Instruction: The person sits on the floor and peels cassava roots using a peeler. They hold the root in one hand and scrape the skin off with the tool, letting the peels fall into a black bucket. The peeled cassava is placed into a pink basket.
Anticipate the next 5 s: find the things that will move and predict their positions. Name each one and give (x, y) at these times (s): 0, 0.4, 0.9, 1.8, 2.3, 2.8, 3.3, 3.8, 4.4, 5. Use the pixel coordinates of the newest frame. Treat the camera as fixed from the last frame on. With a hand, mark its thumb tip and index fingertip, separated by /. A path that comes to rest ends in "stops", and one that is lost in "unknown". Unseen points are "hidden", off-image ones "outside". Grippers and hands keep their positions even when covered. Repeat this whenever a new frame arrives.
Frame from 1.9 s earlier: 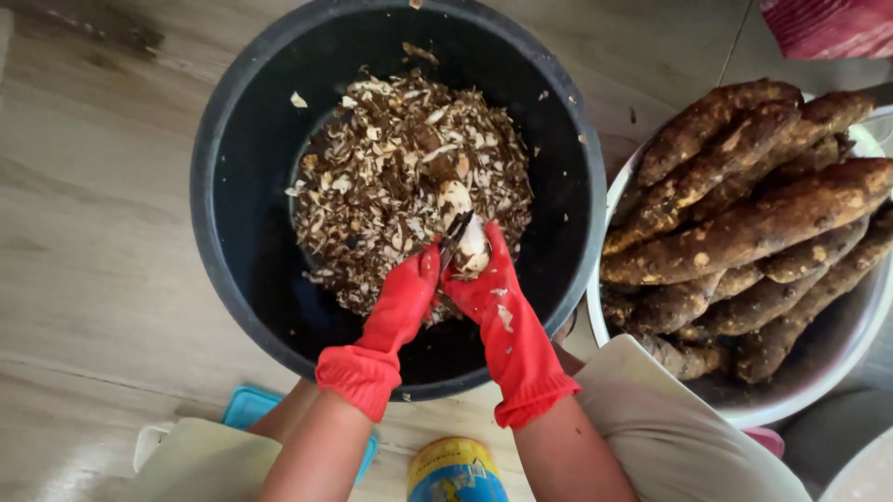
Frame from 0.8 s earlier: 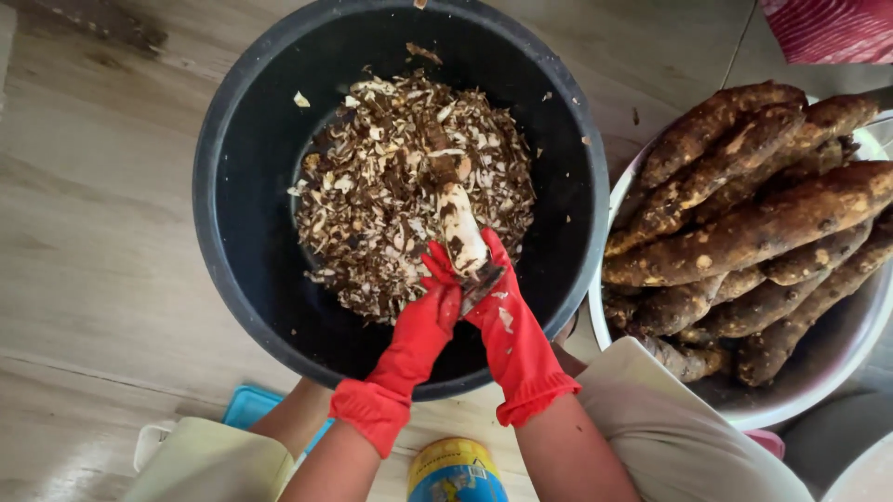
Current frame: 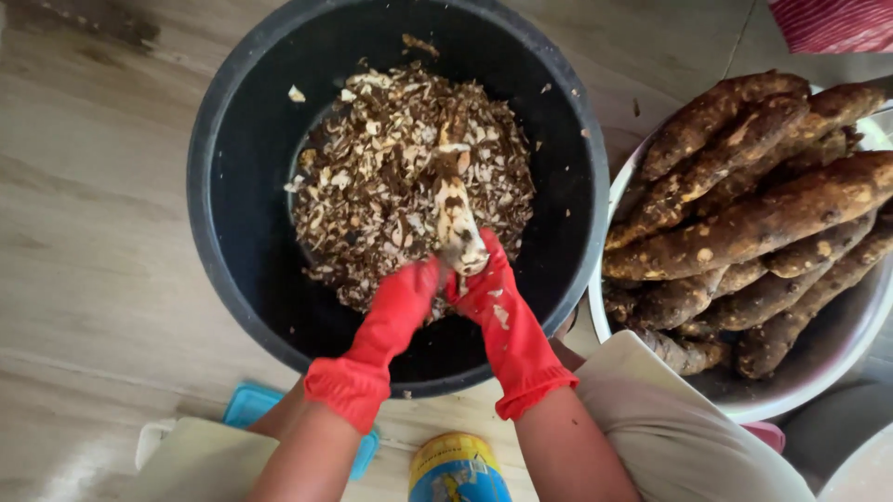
partly peeled cassava root: (453, 204) (451, 207) (452, 204) (456, 199) (460, 192) (455, 174) (458, 178) (456, 176) (457, 174) (454, 167)
yellow-handled peeler: (446, 262) (467, 288) (467, 284) (451, 223) (464, 234) (465, 252) (462, 258) (449, 261) (437, 226) (462, 224)
left hand: (438, 263)/(436, 287) (447, 278)/(440, 295) (455, 266)/(438, 284) (438, 218)/(429, 245) (449, 233)/(449, 259) (447, 239)/(441, 262) (441, 249)/(428, 273) (436, 250)/(414, 275) (425, 231)/(422, 255) (447, 213)/(429, 243)
right hand: (487, 230)/(457, 239) (474, 236)/(452, 243) (479, 232)/(457, 237) (485, 232)/(468, 237) (484, 221)/(466, 226) (479, 207)/(452, 213) (475, 224)/(458, 221) (481, 217)/(461, 223) (484, 202)/(464, 222) (441, 232)/(471, 199)

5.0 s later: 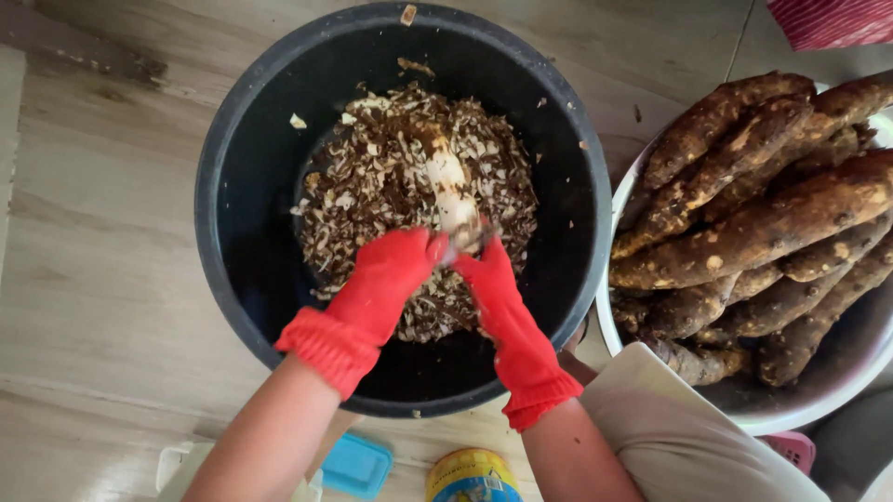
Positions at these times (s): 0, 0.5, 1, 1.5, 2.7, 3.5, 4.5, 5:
partly peeled cassava root: (449, 184) (457, 187) (440, 222) (472, 245) (591, 395) outside outside (660, 438)
yellow-handled peeler: (458, 243) (443, 182) (409, 289) (443, 222) (547, 308) (503, 310) (514, 313) (510, 316)
left hand: (441, 233)/(427, 263) (466, 202)/(431, 200) (450, 256)/(439, 245) (439, 241)/(442, 244) (494, 324)/(475, 327) (445, 330)/(476, 273) (461, 324)/(514, 274) (466, 343)/(519, 271)
right hand: (439, 250)/(468, 215) (448, 246)/(470, 218) (486, 245)/(497, 234) (507, 218)/(470, 176) (645, 447)/(693, 237) outside/(626, 299) outside/(700, 328) outside/(750, 220)

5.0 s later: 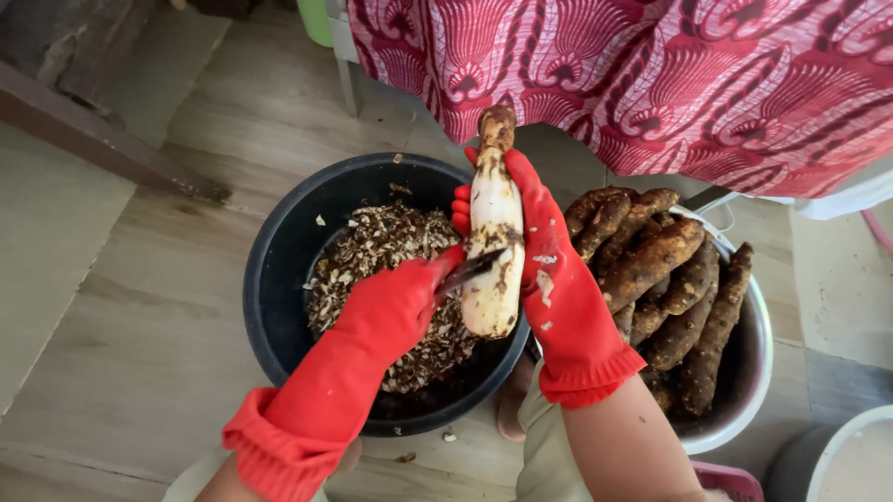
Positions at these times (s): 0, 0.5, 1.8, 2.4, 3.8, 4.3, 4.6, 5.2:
partly peeled cassava root: (495, 220) (481, 219) (482, 219) (486, 217) (495, 203) (487, 208) (480, 209) (473, 217)
yellow-handled peeler: (460, 273) (471, 250) (472, 256) (475, 258) (462, 278) (460, 273) (459, 274) (451, 257)
left hand: (436, 292)/(463, 247) (444, 279)/(454, 253) (449, 287)/(453, 254) (449, 282)/(450, 254) (430, 289)/(432, 274) (431, 285)/(444, 259) (439, 268)/(440, 257) (428, 274)/(436, 227)
right hand: (519, 221)/(511, 156) (508, 247)/(492, 166) (505, 247)/(498, 162) (516, 219)/(497, 160) (529, 160)/(476, 163) (516, 217)/(497, 161) (507, 229)/(491, 164) (518, 213)/(487, 164)

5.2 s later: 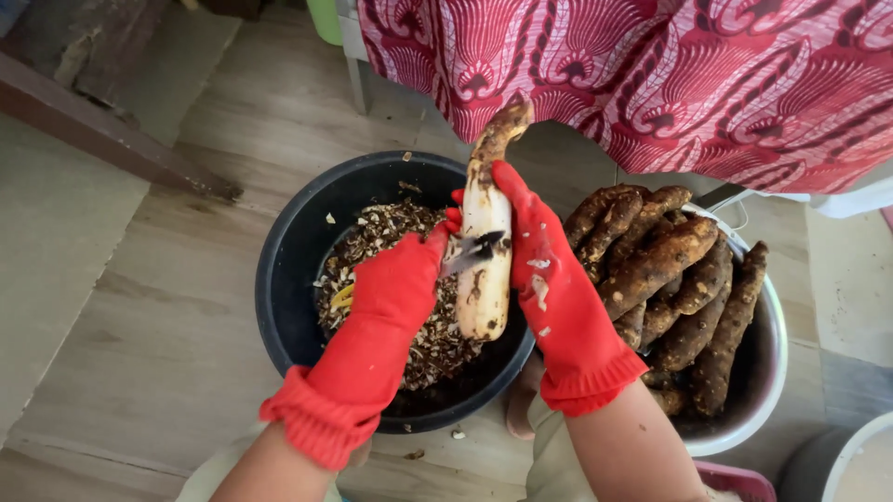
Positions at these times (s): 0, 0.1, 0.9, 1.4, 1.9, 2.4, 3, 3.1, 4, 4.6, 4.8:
partly peeled cassava root: (487, 219) (488, 230) (482, 215) (491, 209) (500, 202) (493, 206) (518, 192) (518, 190) (496, 206) (490, 210) (490, 211)
yellow-handled peeler: (462, 258) (450, 247) (474, 251) (469, 276) (454, 263) (406, 353) (466, 270) (463, 273) (473, 266) (457, 292) (466, 273)
left hand: (439, 275)/(447, 228) (453, 230)/(467, 229) (459, 274)/(453, 246) (451, 279)/(455, 243) (437, 278)/(445, 226) (502, 284)/(472, 248) (439, 283)/(461, 242) (432, 288)/(459, 246) (453, 276)/(450, 241) (437, 292)/(452, 264) (437, 278)/(455, 238)
right hand: (533, 215)/(500, 166) (509, 165)/(465, 182) (514, 235)/(487, 175) (514, 229)/(499, 177) (540, 275)/(508, 173) (521, 168)/(494, 178) (536, 187)/(517, 142) (529, 216)/(520, 150) (500, 176)/(508, 165) (483, 176)/(507, 160) (482, 177)/(503, 165)

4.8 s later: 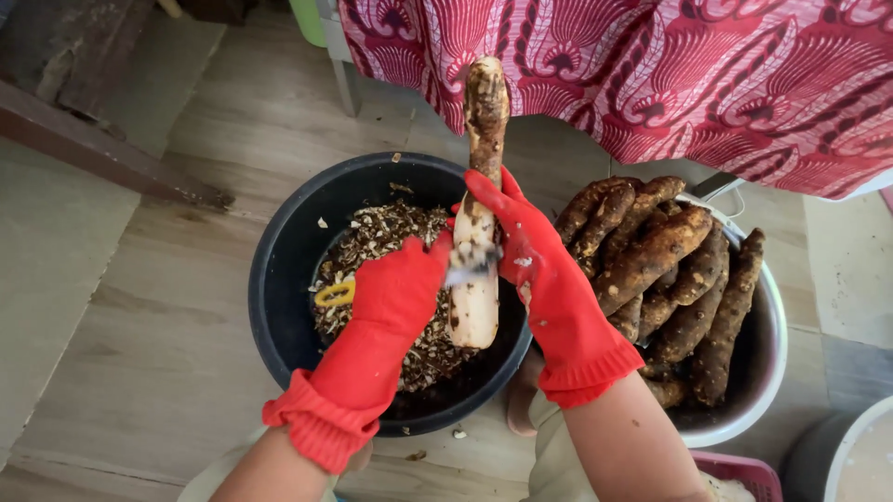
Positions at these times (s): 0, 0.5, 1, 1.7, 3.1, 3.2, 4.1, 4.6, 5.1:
partly peeled cassava root: (477, 212) (473, 216) (489, 201) (493, 201) (520, 192) (515, 192) (512, 206) (507, 201) (498, 210)
yellow-handled peeler: (458, 275) (448, 293) (438, 275) (449, 283) (467, 322) (474, 313) (447, 263) (463, 252) (455, 237)
left hand: (429, 281)/(445, 239) (432, 289)/(438, 264) (420, 292)/(427, 267) (430, 302)/(447, 265) (424, 323)/(458, 283) (437, 318)/(465, 272) (451, 290)/(448, 242) (476, 275)/(431, 207) (472, 250)/(414, 196)
right hand: (466, 178)/(489, 164) (464, 184)/(488, 166) (494, 162)/(473, 182) (508, 145)/(465, 174) (542, 133)/(514, 158) (537, 142)/(509, 169) (543, 153)/(514, 157) (530, 170)/(512, 181) (481, 229)/(507, 183)

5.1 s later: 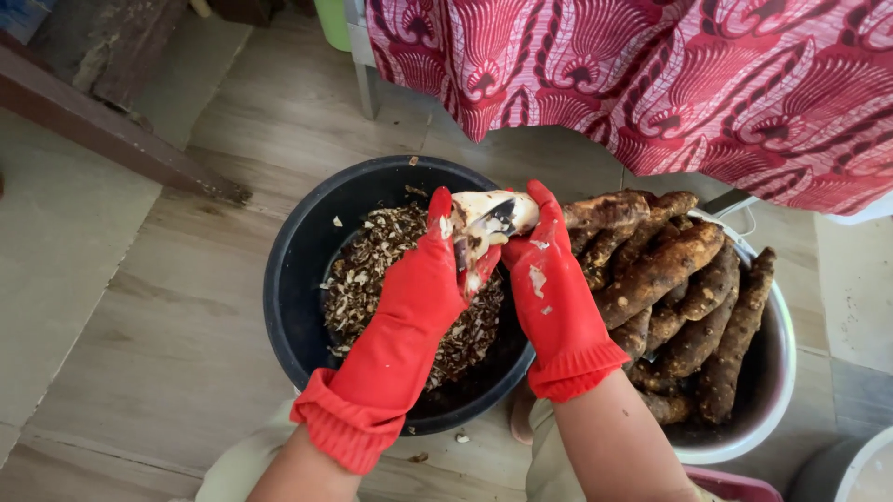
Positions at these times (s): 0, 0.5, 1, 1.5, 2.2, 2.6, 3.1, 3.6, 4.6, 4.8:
partly peeled cassava root: (519, 212) (524, 209) (528, 210) (525, 213) (505, 204) (531, 197) (529, 207) (535, 204) (536, 198) (537, 196)
yellow-handled peeler: (474, 237) (481, 245) (476, 245) (481, 252) (419, 253) (481, 288) (466, 241) (491, 276) (468, 280) (469, 279)
left hand: (491, 250)/(436, 196) (461, 230)/(450, 200) (488, 264)/(453, 200) (502, 269)/(468, 195) (471, 241)/(467, 198) (490, 318)/(465, 238) (496, 249)/(475, 215) (495, 299)/(477, 232) (472, 307)/(472, 247) (473, 306)/(474, 247)
right hand: (502, 230)/(528, 186) (512, 236)/(540, 189) (531, 217)/(533, 190) (489, 229)/(526, 182) (531, 151)/(472, 161) (572, 146)/(521, 158) (575, 168)/(525, 177) (570, 173)/(545, 170) (579, 163)/(572, 154) (572, 156)/(594, 150)

